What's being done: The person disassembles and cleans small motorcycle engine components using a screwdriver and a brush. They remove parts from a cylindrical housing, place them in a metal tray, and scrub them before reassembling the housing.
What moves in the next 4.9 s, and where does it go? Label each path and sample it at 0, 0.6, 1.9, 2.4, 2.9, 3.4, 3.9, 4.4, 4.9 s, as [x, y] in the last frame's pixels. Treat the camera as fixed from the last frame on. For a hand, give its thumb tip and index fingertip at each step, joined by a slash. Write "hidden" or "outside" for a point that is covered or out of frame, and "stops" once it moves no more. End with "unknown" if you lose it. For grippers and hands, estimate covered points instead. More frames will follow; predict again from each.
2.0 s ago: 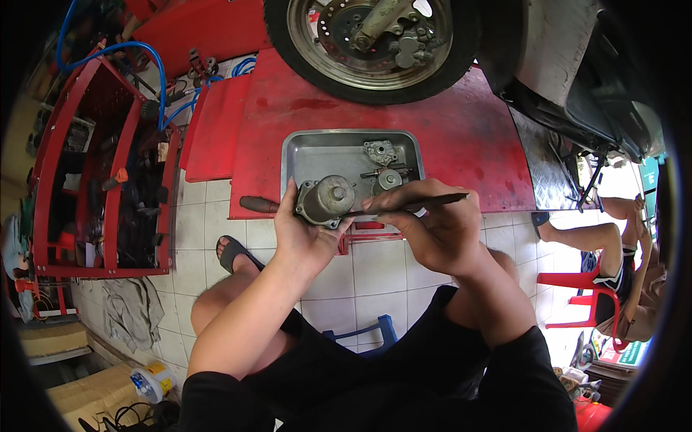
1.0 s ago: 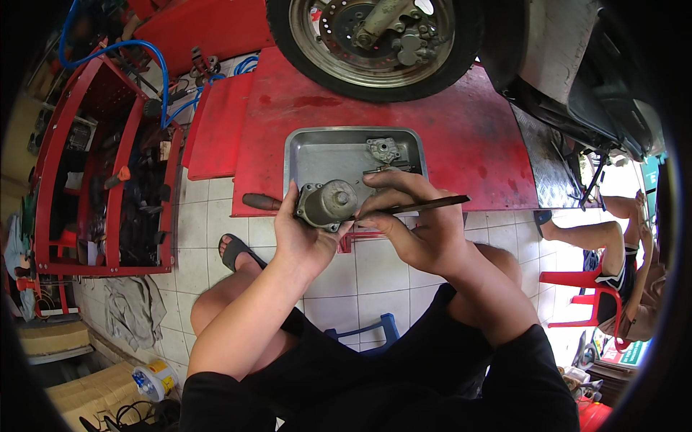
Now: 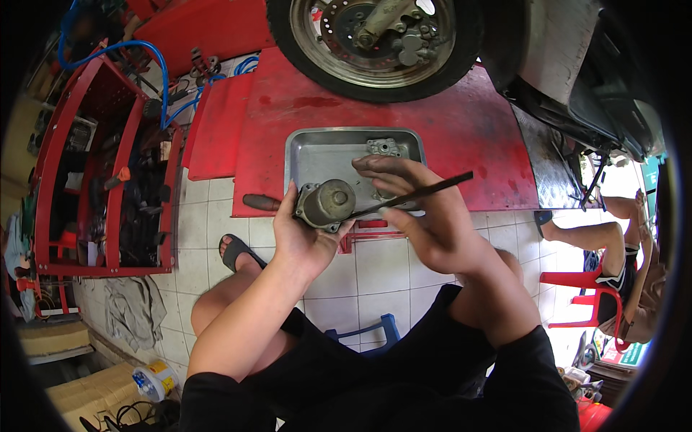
grey cylindrical starter motor housing: [327, 204] [328, 205] [333, 196] [353, 245] [356, 268] [358, 274] [358, 277] [326, 230] [279, 184]
long dark screwdriver: [412, 195] [412, 206] [432, 193] [401, 208] [394, 227] [397, 243] [393, 245] [360, 209] [344, 192]
left hand: [290, 184]/[326, 178] [292, 184]/[326, 178] [297, 174]/[323, 177] [372, 243]/[368, 208] [383, 289]/[379, 240] [384, 299]/[373, 252] [381, 304]/[381, 244] [339, 233]/[337, 192] [225, 144]/[277, 151]
right hand: [383, 213]/[375, 182] [385, 222]/[383, 203] [419, 190]/[411, 173] [379, 222]/[377, 201] [369, 255]/[361, 231] [374, 265]/[365, 248] [375, 266]/[365, 247] [388, 192]/[392, 177] [349, 209]/[358, 197]

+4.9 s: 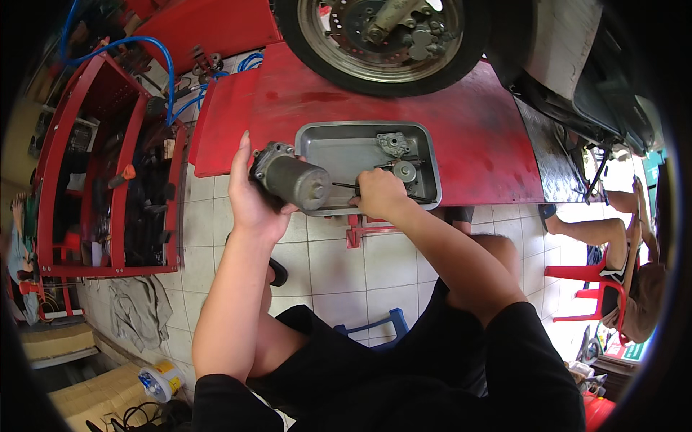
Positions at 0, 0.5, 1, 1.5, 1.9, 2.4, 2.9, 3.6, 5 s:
grey cylindrical starter motor housing: [292, 178] [313, 187] [365, 226] [382, 247] [387, 249] [384, 250] [383, 255] [384, 262] [385, 261]
long dark screwdriver: [353, 187] [387, 173] [442, 153] [412, 217] [422, 221] [412, 211] [408, 225] [415, 234] [495, 202]
left hand: [236, 138]/[289, 145] [262, 136]/[308, 148] [351, 203]/[370, 181] [377, 232]/[388, 204] [386, 238]/[394, 209] [385, 241]/[389, 213] [383, 246]/[387, 221] [384, 257]/[392, 225] [386, 251]/[397, 223]
right hand: [358, 204]/[367, 191] [356, 192]/[361, 186] [399, 167]/[397, 158] [408, 221]/[397, 208] [414, 225]/[404, 211] [400, 228]/[396, 213] [405, 231]/[396, 217] [404, 247]/[398, 227] [499, 198]/[493, 198]

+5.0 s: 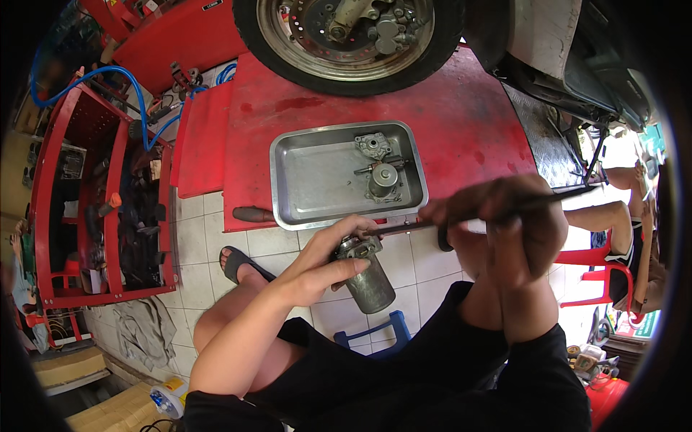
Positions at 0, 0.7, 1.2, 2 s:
long dark screwdriver: [476, 213] [479, 243] [468, 218] [473, 228]
right hand: [481, 207]/[473, 208] [458, 253]/[466, 244] [429, 234]/[445, 209] [417, 249]/[426, 227]

